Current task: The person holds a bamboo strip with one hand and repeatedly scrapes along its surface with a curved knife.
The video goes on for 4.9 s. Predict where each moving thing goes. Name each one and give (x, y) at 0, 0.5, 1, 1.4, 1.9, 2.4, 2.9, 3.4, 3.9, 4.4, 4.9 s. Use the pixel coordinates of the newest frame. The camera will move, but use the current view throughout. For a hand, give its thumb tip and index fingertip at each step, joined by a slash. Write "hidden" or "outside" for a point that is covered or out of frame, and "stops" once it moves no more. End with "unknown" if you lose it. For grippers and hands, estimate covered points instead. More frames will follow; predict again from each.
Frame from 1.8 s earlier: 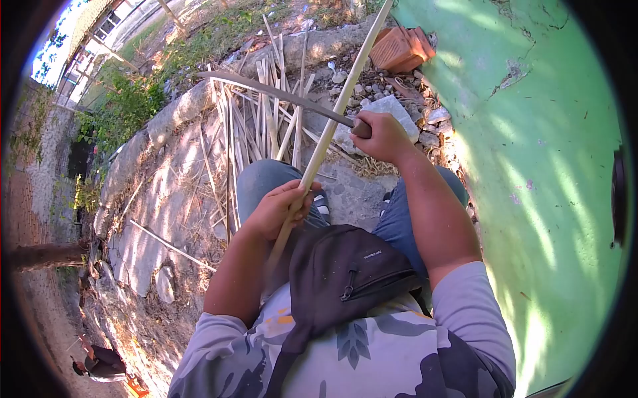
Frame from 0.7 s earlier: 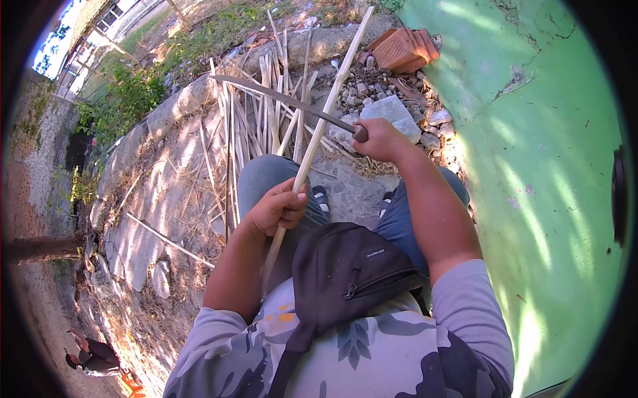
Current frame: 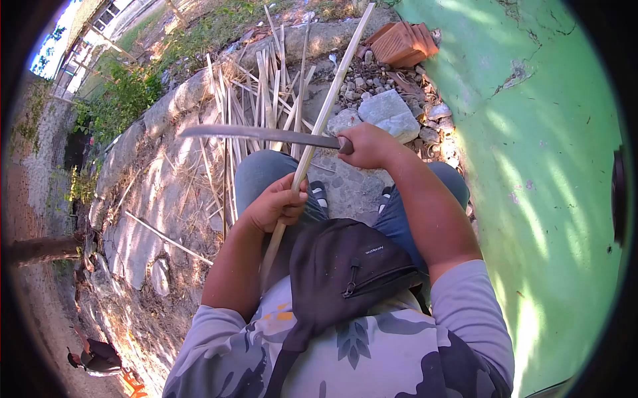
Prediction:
curved knife: (273, 135) (273, 132) (273, 135) (280, 115) (284, 112) (287, 107) (288, 103) (300, 86) (276, 147) (277, 134) (297, 92)
right hand: (345, 155)/(346, 147) (345, 153)/(348, 146) (348, 154)/(347, 147) (350, 151)/(349, 145) (349, 147)/(352, 141) (354, 144)/(355, 137) (354, 139)/(358, 135) (353, 140)/(357, 135) (352, 147)/(354, 139) (350, 150)/(352, 141) (355, 137)/(360, 132)

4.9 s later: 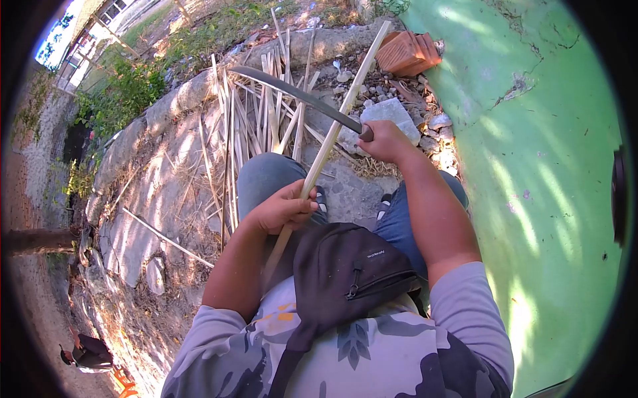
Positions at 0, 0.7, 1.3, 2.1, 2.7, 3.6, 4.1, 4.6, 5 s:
long bamboo strip: (321, 157) (319, 155) (318, 152) (319, 143) (323, 144) (317, 154) (322, 162) stops
curved knife: (304, 97) (298, 114) (293, 113) (294, 99) (309, 81) (283, 137) (284, 148) (283, 158) (283, 139)
left hand: (315, 207)/(313, 196) (311, 207)/(311, 195) (306, 204)/(309, 192) (304, 200)/(307, 191) (302, 174)/(314, 193) (323, 199)/(309, 196) (331, 206)/(316, 200) stops
right hand: (359, 144)/(364, 138) (360, 150)/(369, 144) (358, 151)/(363, 145) (355, 137)/(361, 130) (363, 135)/(371, 129) (351, 158)/(354, 149) (351, 169)/(355, 160) stops

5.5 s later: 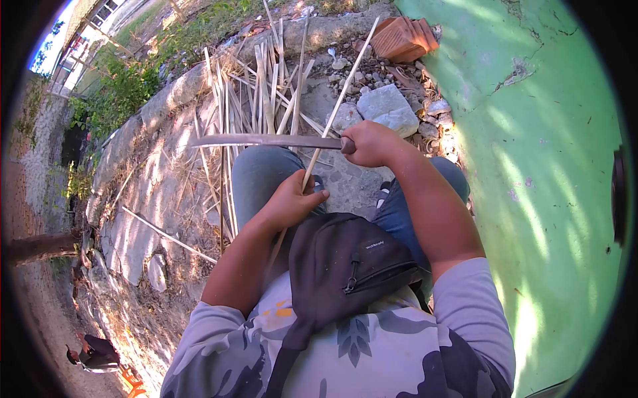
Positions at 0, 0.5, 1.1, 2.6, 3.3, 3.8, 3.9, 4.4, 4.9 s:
curved knife: (276, 140) (275, 138) (276, 144) (314, 69) (291, 103) (298, 83) (296, 87) (310, 70) (273, 147)
right hand: (350, 153)/(353, 147) (351, 154)/(349, 147) (352, 149)/(353, 142) (365, 113)/(367, 108) (358, 126)/(362, 121) (360, 119)/(363, 116) (361, 119)/(364, 115) (364, 112)/(369, 109) (344, 134)/(348, 128)

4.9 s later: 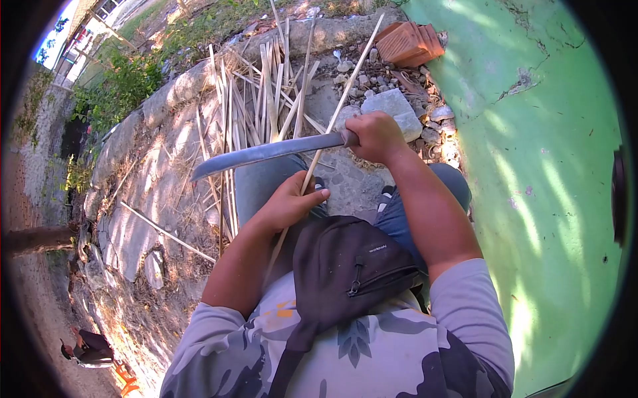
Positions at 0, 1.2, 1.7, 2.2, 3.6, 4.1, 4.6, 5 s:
curved knife: (279, 148) (283, 131) (284, 112) (301, 86) (268, 147) (266, 141) (284, 114) (283, 112)
right hand: (350, 138)/(354, 131) (357, 138)/(361, 133) (353, 138)/(359, 133) (360, 128)/(365, 122) (343, 147)/(346, 141) (340, 151)/(343, 146) (351, 141)/(355, 136) (350, 140)/(351, 135)

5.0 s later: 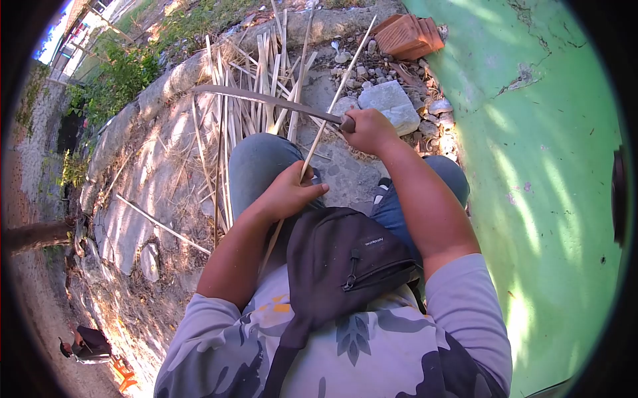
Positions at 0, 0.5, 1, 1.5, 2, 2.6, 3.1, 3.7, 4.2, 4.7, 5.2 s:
curved knife: (278, 101) (274, 111) (269, 134) (273, 121) (295, 81) (296, 81) (276, 111) (274, 123) (292, 85) (277, 101) (270, 129)
right hand: (346, 130)/(347, 126) (345, 130)/(347, 126) (344, 138)/(346, 132) (345, 135)/(346, 130) (355, 121)/(358, 118) (353, 123)/(355, 120) (346, 127)/(350, 124) (346, 133)/(346, 128) (351, 122)/(354, 118) (347, 126)/(349, 121) (343, 134)/(344, 130)

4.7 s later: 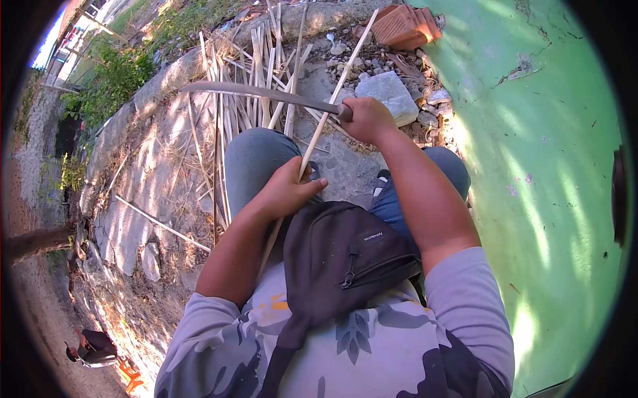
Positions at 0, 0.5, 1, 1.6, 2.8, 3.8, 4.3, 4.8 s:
curved knife: (271, 95) (265, 124) (293, 74) (285, 85) (312, 49) (312, 57) (331, 43) (276, 118)
left hand: (326, 182)/(308, 177) (325, 182)/(308, 177) (326, 181)/(308, 176) (324, 183)/(307, 180) (326, 179)/(307, 180) (321, 177)/(307, 181) (323, 181)/(305, 182) (311, 166)/(309, 181)
right hand: (344, 118)/(345, 113) (339, 127)/(341, 122) (351, 112)/(353, 106) (350, 118)/(351, 113) (357, 104)/(364, 100) (362, 101)/(368, 100) (369, 97)/(370, 93) (354, 117)/(354, 110)

